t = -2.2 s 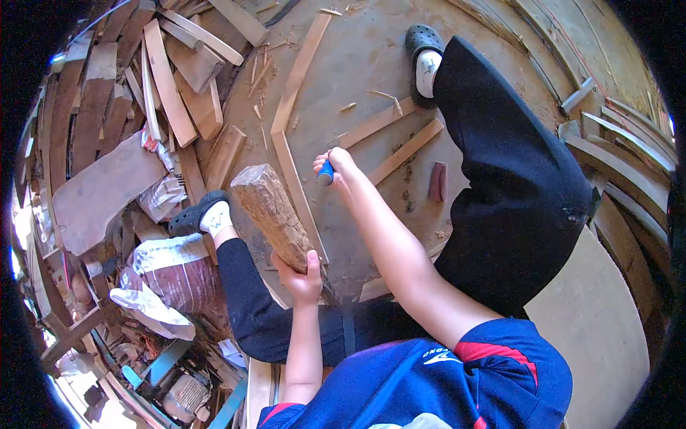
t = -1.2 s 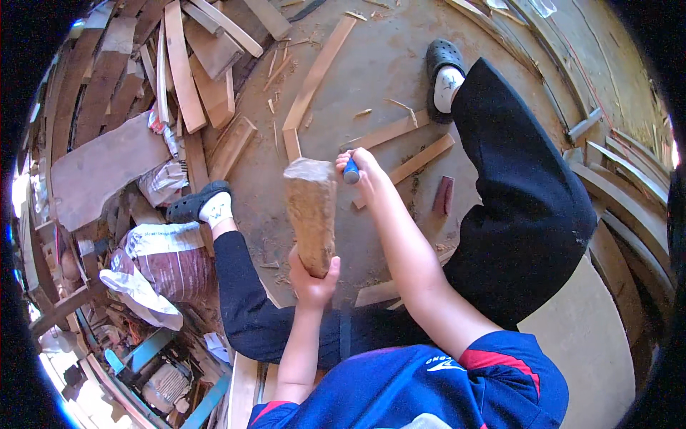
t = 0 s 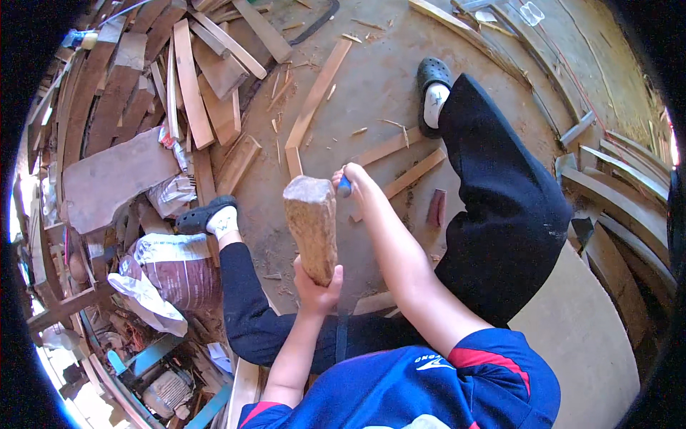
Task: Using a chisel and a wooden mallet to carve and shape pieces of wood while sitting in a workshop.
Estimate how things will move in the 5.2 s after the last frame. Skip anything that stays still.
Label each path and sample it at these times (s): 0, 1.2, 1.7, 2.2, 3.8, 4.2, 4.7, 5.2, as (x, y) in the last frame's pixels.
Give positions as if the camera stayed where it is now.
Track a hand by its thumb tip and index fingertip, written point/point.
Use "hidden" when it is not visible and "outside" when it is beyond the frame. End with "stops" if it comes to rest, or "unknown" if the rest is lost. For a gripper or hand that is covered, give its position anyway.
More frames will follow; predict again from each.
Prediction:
wooden club mallet: (313, 227) (323, 235) (321, 218) (312, 217) (353, 214) (355, 225) (307, 224) (308, 218)
blue-handled chisel: (345, 182) (363, 179) (365, 185) (378, 186) hidden (366, 171) (369, 173) (393, 174)
left hand: (339, 266)/(310, 250) (354, 264)/(330, 242) (341, 262)/(316, 246) (336, 257)/(312, 244) (354, 258)/(332, 243) (356, 262)/(334, 252) (332, 262)/(309, 252) (333, 255)/(312, 246)
right hand: (339, 169)/(339, 170) (355, 167)/(362, 168) (360, 171)/(361, 179) (372, 172)/(374, 180) (358, 163)/(361, 163) (359, 161)/(363, 161) (369, 160)/(365, 172) (394, 158)/(388, 170)

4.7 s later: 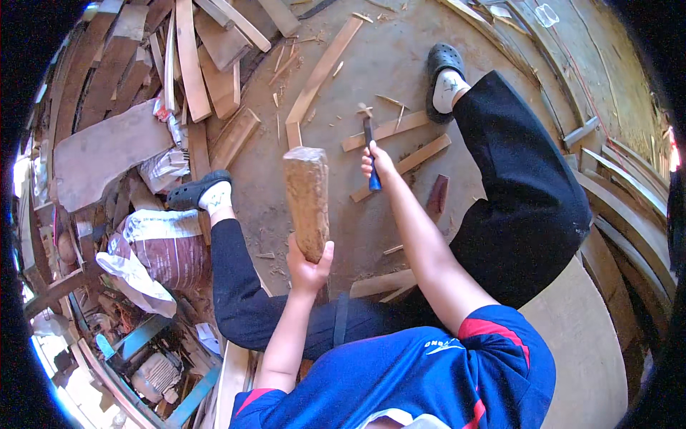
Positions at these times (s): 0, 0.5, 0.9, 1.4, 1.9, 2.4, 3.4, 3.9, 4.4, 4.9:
wooden club mallet: (308, 202) (309, 195) (310, 194) (313, 193) (318, 193) (316, 192) (378, 180) (389, 196) (371, 186) (352, 188)
blue-handled chisel: (371, 153) (396, 156) (397, 156) (398, 158) (397, 152) (396, 156) (386, 127) (386, 138) (386, 137) (398, 131)
left hand: (331, 243)/(307, 230) (333, 235)/(311, 225) (334, 235)/(314, 225) (336, 235)/(316, 224) (339, 233)/(318, 220) (337, 233)/(318, 225) (376, 224)/(354, 194) (374, 230)/(351, 202) (370, 227)/(350, 205) (357, 226)/(338, 208)
right hand: (372, 140)/(367, 152) (397, 140)/(391, 152) (397, 142)/(394, 152) (393, 143)/(395, 153) (392, 137)/(394, 146) (395, 144)/(393, 154) (380, 146)/(384, 147) (384, 123)/(387, 127) (388, 136)/(382, 146) (398, 118)/(394, 134)

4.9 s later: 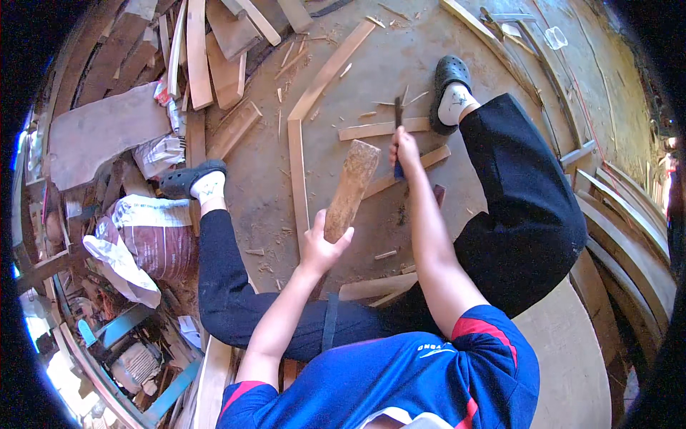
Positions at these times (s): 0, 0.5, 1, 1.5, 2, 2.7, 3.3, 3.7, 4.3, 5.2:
wooden club mallet: (350, 191) (351, 189) (358, 190) (355, 189) (355, 190) (388, 197) (389, 189) (383, 204) (342, 153) (326, 162)
blue-handled chisel: (399, 137) (407, 153) (408, 156) (411, 155) (408, 150) (403, 135) (403, 135) (402, 138) (402, 161) (445, 127)
short notched wood strip: (384, 129) (384, 129) (384, 129) (384, 129) (384, 129) (384, 129) (384, 129) (384, 129) (384, 129) (397, 120)
left hand: (352, 229)/(334, 210) (355, 226)/(338, 211) (361, 229)/(342, 211) (359, 228)/(341, 211) (359, 228)/(341, 210) (376, 236)/(360, 203) (375, 231)/(361, 199) (371, 236)/(356, 212) (350, 175)/(326, 156) (327, 190)/(309, 168)
right hand: (401, 124)/(395, 140) (413, 138)/(405, 151) (411, 142)/(406, 154) (411, 140)/(408, 151) (407, 137)/(406, 146) (398, 127)/(401, 132) (396, 127)/(401, 131) (401, 134)/(396, 147) (407, 147)/(398, 163) (444, 123)/(443, 132)

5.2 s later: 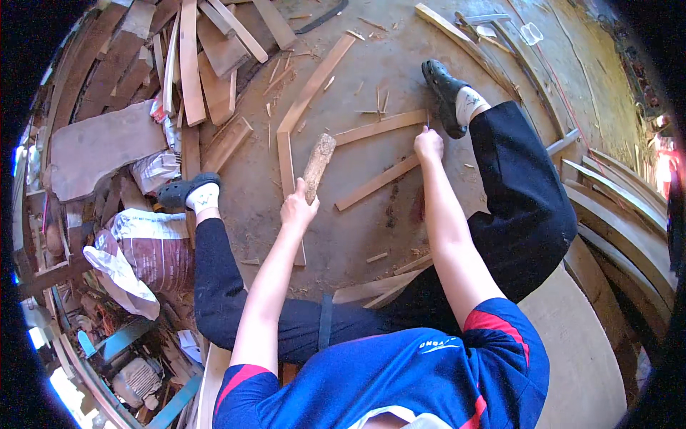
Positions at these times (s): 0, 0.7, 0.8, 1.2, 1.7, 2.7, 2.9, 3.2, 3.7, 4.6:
wooden club mallet: (315, 172) (294, 185) (291, 186) (293, 186) (292, 186) (357, 173) (341, 173) (299, 195) stops
blue-handled chisel: (428, 131) (413, 146) (409, 145) (374, 161) (370, 161) (362, 133) (374, 145) (389, 162) (393, 164) (405, 141)
short notched wood strip: (379, 127) (360, 138) (356, 139) (356, 139) (356, 139) (348, 133) (349, 138) (349, 138) (357, 134) (366, 156)
left hand: (317, 198)/(299, 177) (297, 211)/(279, 191) (295, 212)/(276, 192) (297, 213)/(278, 194) (298, 213)/(278, 194) (344, 218)/(322, 183) (340, 211)/(316, 182) (315, 201)/(286, 189) (332, 163)/(323, 149) (382, 181)/(378, 183)
right hand: (425, 126)/(426, 136) (414, 146)/(415, 157) (408, 145)/(409, 155) (372, 146)/(366, 161) (367, 149)/(365, 159) (361, 125)/(356, 130) (361, 127)/(362, 135) (395, 142)/(385, 151) (398, 148)/(389, 157) (402, 130)/(397, 122)

